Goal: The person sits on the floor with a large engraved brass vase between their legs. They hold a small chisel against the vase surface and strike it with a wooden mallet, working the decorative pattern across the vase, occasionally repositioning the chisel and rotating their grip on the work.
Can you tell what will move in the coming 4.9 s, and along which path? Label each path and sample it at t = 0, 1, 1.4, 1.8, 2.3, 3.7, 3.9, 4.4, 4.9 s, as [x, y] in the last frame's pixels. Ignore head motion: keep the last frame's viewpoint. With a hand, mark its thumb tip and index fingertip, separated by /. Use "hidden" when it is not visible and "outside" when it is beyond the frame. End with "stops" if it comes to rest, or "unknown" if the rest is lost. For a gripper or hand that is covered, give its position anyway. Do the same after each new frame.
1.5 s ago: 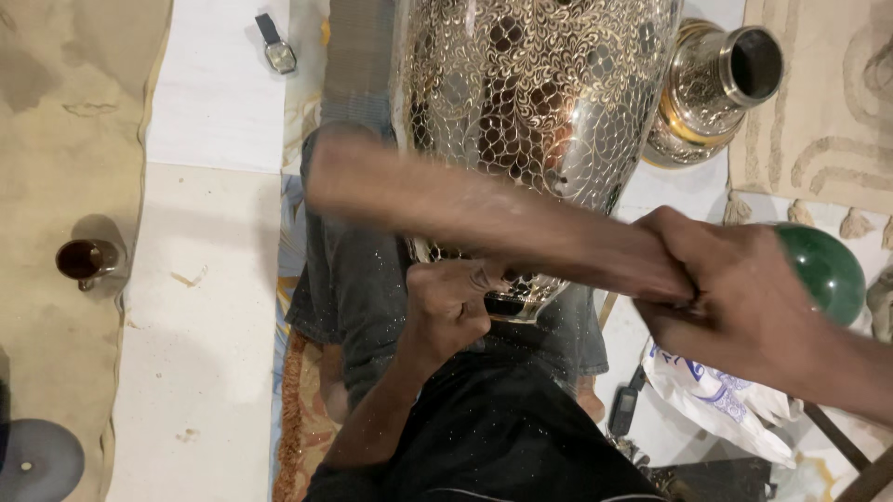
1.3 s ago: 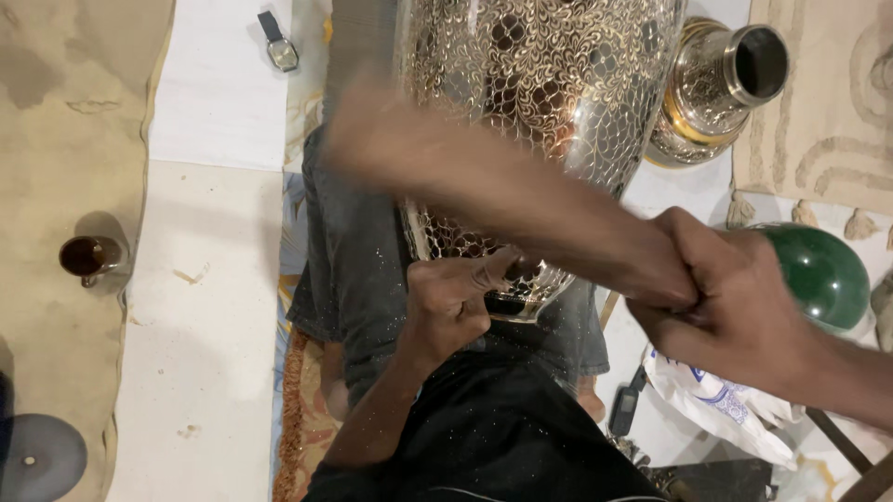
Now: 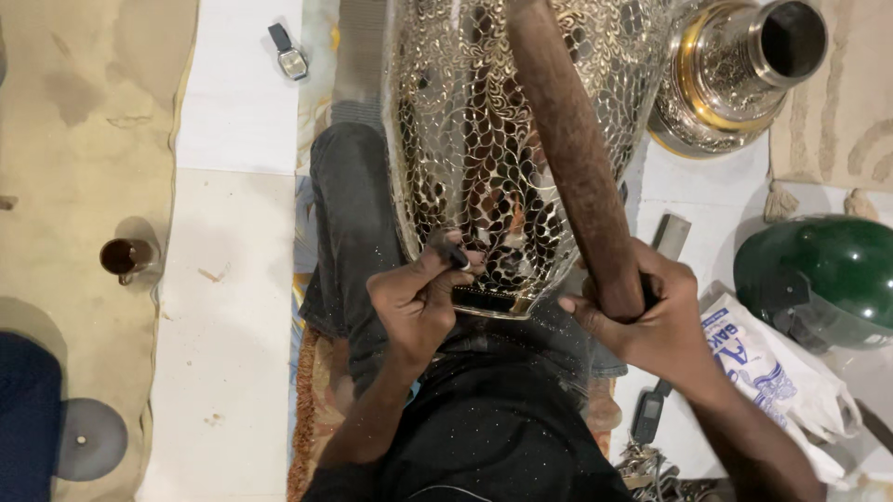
wooden mallet stick: [575, 160] [447, 222] [497, 237] [461, 228] [513, 259] [519, 252] [509, 247] [429, 188] [437, 182]
small metal chisel: [455, 257] hidden hidden hidden hidden hidden [517, 285] [499, 273] [497, 275]
left hand: [455, 272]/[459, 253] [472, 270]/[483, 274] [478, 274]/[494, 259] [489, 274]/[513, 272] [492, 272]/[512, 272] [496, 277]/[517, 255] [490, 291]/[501, 260] [476, 283]/[490, 257] [471, 276]/[495, 265]
right hand: [568, 317]/[586, 292] [656, 294]/[645, 258] [659, 277]/[644, 237] [676, 291]/[665, 263] [673, 295]/[663, 264] [698, 300]/[677, 269] [674, 292]/[656, 268] [615, 277]/[602, 253] [636, 294]/[616, 270]

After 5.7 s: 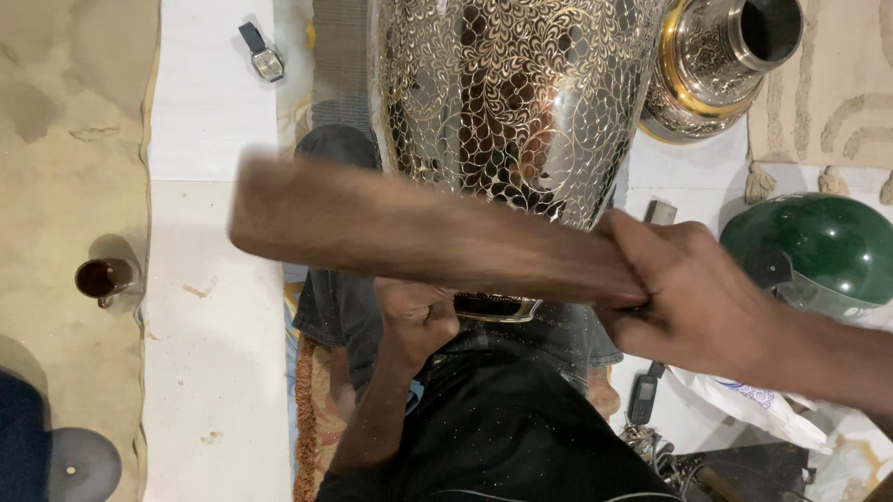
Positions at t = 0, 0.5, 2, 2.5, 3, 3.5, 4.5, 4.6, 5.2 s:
wooden mallet stick: [446, 240] [474, 238] [504, 282] [548, 276] [693, 283] [628, 266] [417, 228] [412, 205] [426, 228]
small metal chisel: hidden hidden hidden hidden [557, 298] [511, 257] [438, 279] [436, 265] [444, 269]
left hand: [443, 288]/[459, 286] [450, 296]/[471, 284] [456, 305]/[461, 274] [468, 301]/[503, 279] [481, 303]/[547, 279] [477, 294]/[505, 253] [432, 251]/[446, 239] [433, 251]/[442, 235] [430, 260]/[448, 236]
right hand: [641, 295]/[627, 266] [635, 295]/[619, 256] [640, 347]/[636, 297] [670, 346]/[669, 296] [719, 355]/[727, 310] [673, 365]/[693, 336] [634, 268]/[611, 249] [617, 244]/[590, 220] [629, 245]/[608, 233]

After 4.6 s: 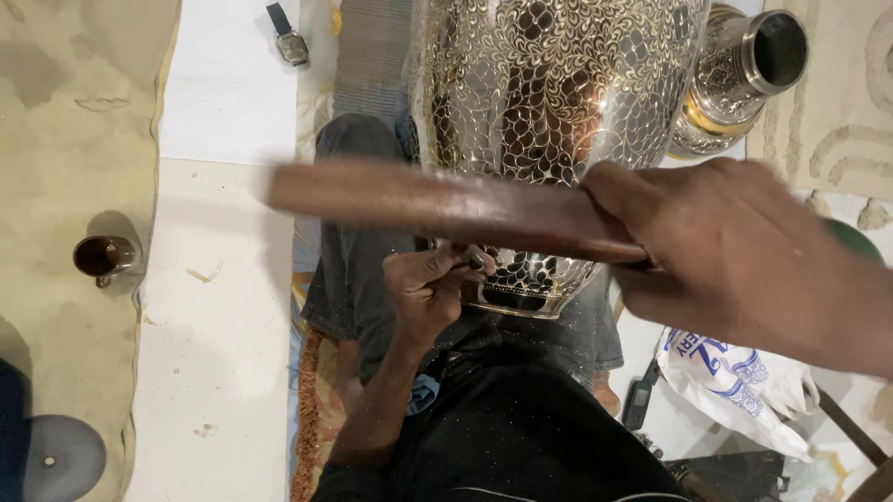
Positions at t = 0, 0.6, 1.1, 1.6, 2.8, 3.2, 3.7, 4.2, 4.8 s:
wooden mallet stick: [463, 211] [470, 230] [438, 211] [417, 160] [466, 241] [462, 244] [445, 232] [496, 257] [682, 233]
left hand: [469, 249]/[482, 236] [464, 257]/[486, 237] [470, 248]/[489, 235] [477, 241]/[493, 230] [474, 249]/[492, 249] [467, 244]/[492, 250] [463, 248]/[461, 263] [469, 250]/[480, 251] [476, 256]/[475, 246]
right hand: [626, 252]/[607, 232] [634, 253]/[619, 243] [666, 268]/[642, 246] [623, 265]/[610, 232] [625, 270]/[613, 249] [619, 276]/[613, 254] [625, 277]/[609, 251] [673, 296]/[660, 270] [592, 304]/[604, 296]

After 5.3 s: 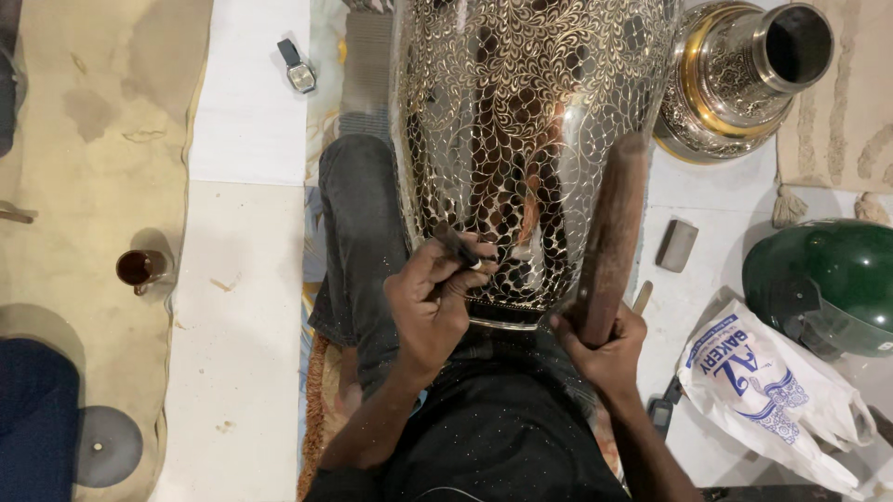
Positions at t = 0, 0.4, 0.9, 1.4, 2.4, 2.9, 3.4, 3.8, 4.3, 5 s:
wooden mallet stick: [611, 244] [516, 201] [477, 218] [456, 240] [490, 243] [491, 224] [492, 203] [497, 190] [395, 122] [422, 171]
small metal chisel: [459, 250] [479, 260] [485, 261] hidden hidden [500, 268] [500, 261] [490, 249] stops
left hand: [469, 262]/[475, 239] [471, 256]/[479, 238] [466, 263]/[481, 247] [470, 271]/[481, 259] [472, 261]/[488, 243] [474, 263]/[493, 250] [472, 262]/[490, 234] [480, 253]/[481, 230] [477, 257]/[481, 240] [473, 261]/[485, 239]
right hand: [551, 312]/[567, 308] [606, 283]/[607, 242] [662, 261]/[639, 219] [649, 271]/[631, 244] [661, 276]/[651, 242] [660, 272]/[647, 239] [640, 281]/[637, 258] [639, 247]/[629, 210] [638, 246]/[627, 225] [621, 245]/[613, 222]

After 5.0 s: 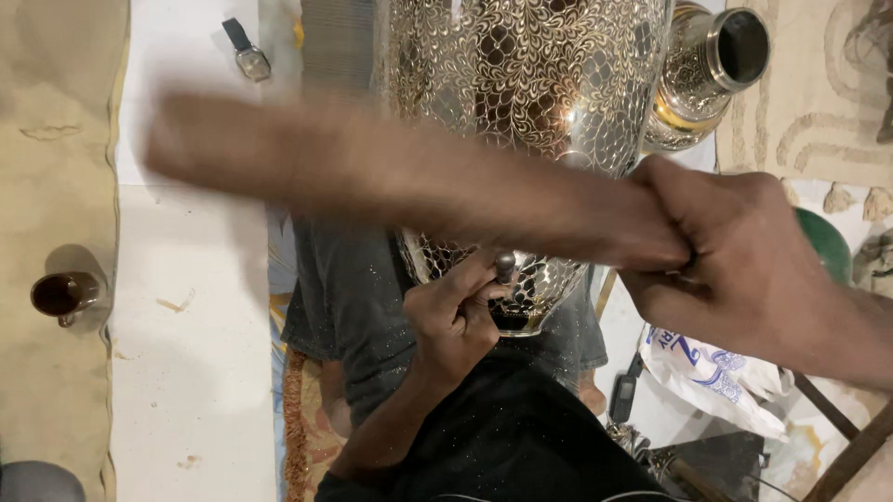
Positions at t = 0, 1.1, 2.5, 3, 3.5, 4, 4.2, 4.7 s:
wooden mallet stick: [426, 188] [557, 122] [608, 167] [563, 224] [563, 207] [561, 192] [557, 202] [562, 215]
small metal chisel: [505, 265] [516, 252] [559, 245] [555, 246] [550, 248] [555, 247] [551, 250] [548, 256]
left hand: [479, 277]/[495, 256] [504, 257]/[514, 229] [511, 256]/[553, 225] [507, 265]/[552, 223] [501, 272]/[548, 222] [502, 272]/[549, 222] [499, 266]/[548, 225] [506, 257]/[554, 221]
right hand: [642, 260]/[633, 237] [596, 264]/[613, 230] [603, 285]/[619, 262] [705, 283]/[705, 258] [674, 282]/[687, 243] [678, 290]/[687, 250] [690, 276]/[697, 238] [707, 290]/[709, 253]

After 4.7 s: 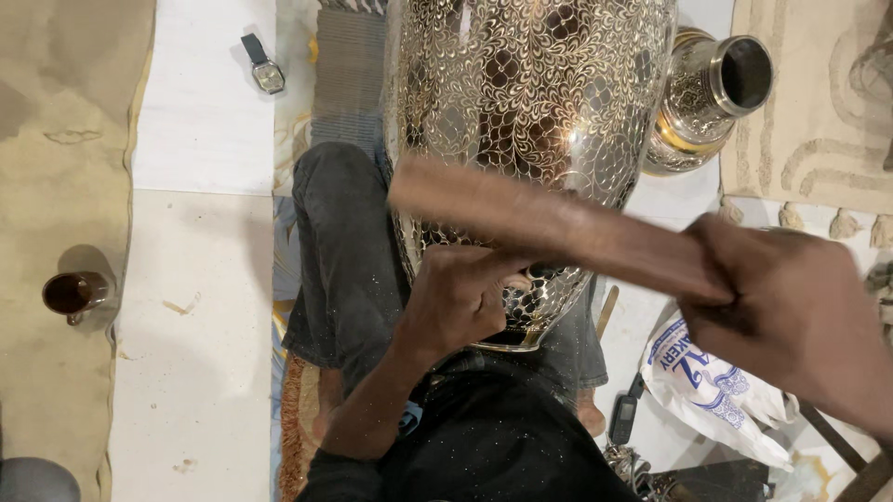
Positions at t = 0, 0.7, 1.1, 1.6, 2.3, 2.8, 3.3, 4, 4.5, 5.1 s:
wooden mallet stick: [561, 230] [555, 226] [612, 181] [659, 188] [654, 221] [671, 252] [729, 282] [636, 251] [633, 198] [597, 221]
small metal chisel: [544, 271] [544, 267] [493, 234] [548, 245] [586, 272] [603, 274] [604, 273] [590, 272] [574, 245] [568, 253]
left hand: [503, 270]/[550, 236] [501, 263]/[548, 234] [495, 246]/[503, 217] [504, 249]/[555, 216] [519, 257]/[597, 257] [532, 299]/[602, 250] [549, 279]/[609, 256] [549, 253]/[601, 258] [495, 253]/[578, 228] [501, 262]/[579, 221]
right hand: [704, 309]/[705, 272] [690, 308]/[703, 268] [640, 288]/[678, 264] [618, 304]/[635, 278] [623, 315]/[643, 306] [652, 322]/[672, 307] [644, 322]/[666, 321] [635, 334]/[656, 321] [630, 300]/[653, 285] [668, 302]/[679, 277]

